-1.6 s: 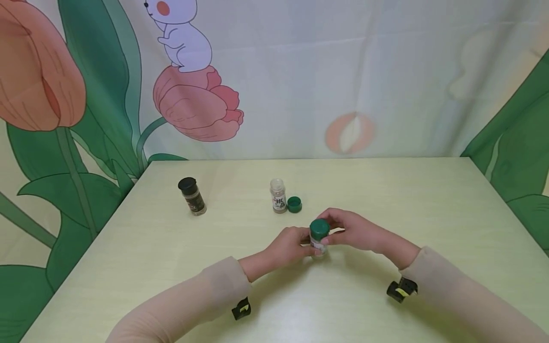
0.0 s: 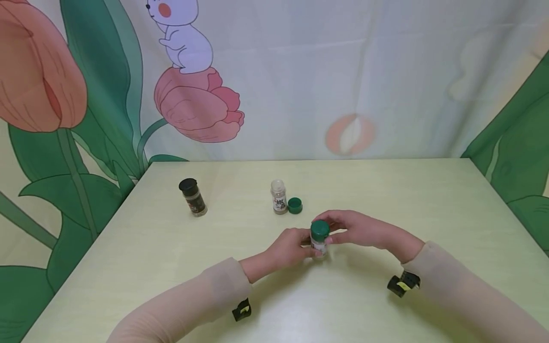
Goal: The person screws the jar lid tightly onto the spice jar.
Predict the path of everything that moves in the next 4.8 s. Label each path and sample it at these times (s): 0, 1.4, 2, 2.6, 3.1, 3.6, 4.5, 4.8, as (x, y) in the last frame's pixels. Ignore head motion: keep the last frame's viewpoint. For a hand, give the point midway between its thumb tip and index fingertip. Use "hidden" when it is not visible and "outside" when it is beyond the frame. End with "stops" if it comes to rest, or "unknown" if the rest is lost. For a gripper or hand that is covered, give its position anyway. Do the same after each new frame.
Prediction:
spice jar with white label: (319, 246) (319, 246) (319, 246) (319, 246) (319, 246) (315, 245) (303, 241) (299, 240)
green jar lid: (320, 229) (320, 228) (320, 228) (320, 229) (319, 229) (314, 228) (301, 225) (297, 223)
left hand: (312, 240) (312, 240) (312, 240) (311, 239) (311, 239) (306, 239) (296, 236) (293, 235)
right hand: (307, 227) (307, 228) (308, 226) (316, 228) (319, 229) (320, 231) stops

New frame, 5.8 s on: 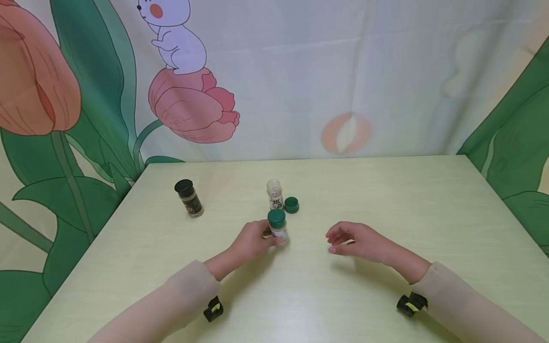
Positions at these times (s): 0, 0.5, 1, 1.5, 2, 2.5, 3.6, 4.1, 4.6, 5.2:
spice jar with white label: (279, 233) (269, 228) (259, 222) (248, 214) (238, 207) (235, 204) stops
green jar lid: (276, 217) (265, 212) (256, 206) (244, 199) (233, 193) (230, 189) stops
left hand: (275, 227) (265, 223) (257, 218) (247, 211) (237, 204) (235, 202) (231, 203) (245, 219) (264, 204) (268, 191)
right hand: (315, 237) (316, 237) (317, 238) (317, 238) (315, 238) (315, 238) (316, 238) (313, 232) (304, 210) (294, 198)

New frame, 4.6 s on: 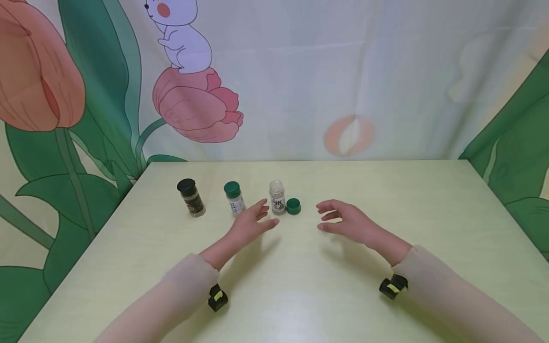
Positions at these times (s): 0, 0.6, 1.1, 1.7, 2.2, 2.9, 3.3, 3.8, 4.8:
clear spice jar with printed label: (277, 197) (277, 197) (277, 199) (277, 199) (277, 197) (277, 197) (278, 199) (280, 204) (289, 213)
green jar lid: (293, 206) (293, 206) (293, 206) (293, 206) (293, 206) (293, 206) (294, 207) (301, 207) (313, 211)
left hand: (266, 205) (270, 192) (273, 191) (274, 193) (274, 194) (274, 196) (274, 197) (277, 200) (283, 209)
right hand: (306, 212) (296, 199) (292, 196) (287, 199) (285, 201) (285, 203) (286, 204) (292, 203) (302, 206)

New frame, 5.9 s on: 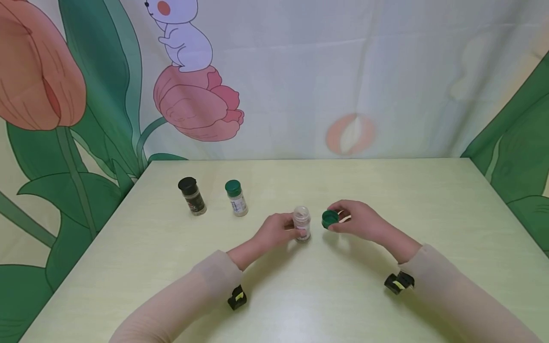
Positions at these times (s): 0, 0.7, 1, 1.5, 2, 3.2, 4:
clear spice jar with printed label: (302, 223) (312, 230) (315, 232) stops
green jar lid: (330, 219) (340, 223) (341, 225) (338, 226) (336, 224) (336, 223) (334, 220)
left hand: (295, 219) (307, 226) (309, 227) stops
right hand: (316, 214) (324, 218) (326, 220) (323, 221) (321, 219) (320, 220) (315, 217)

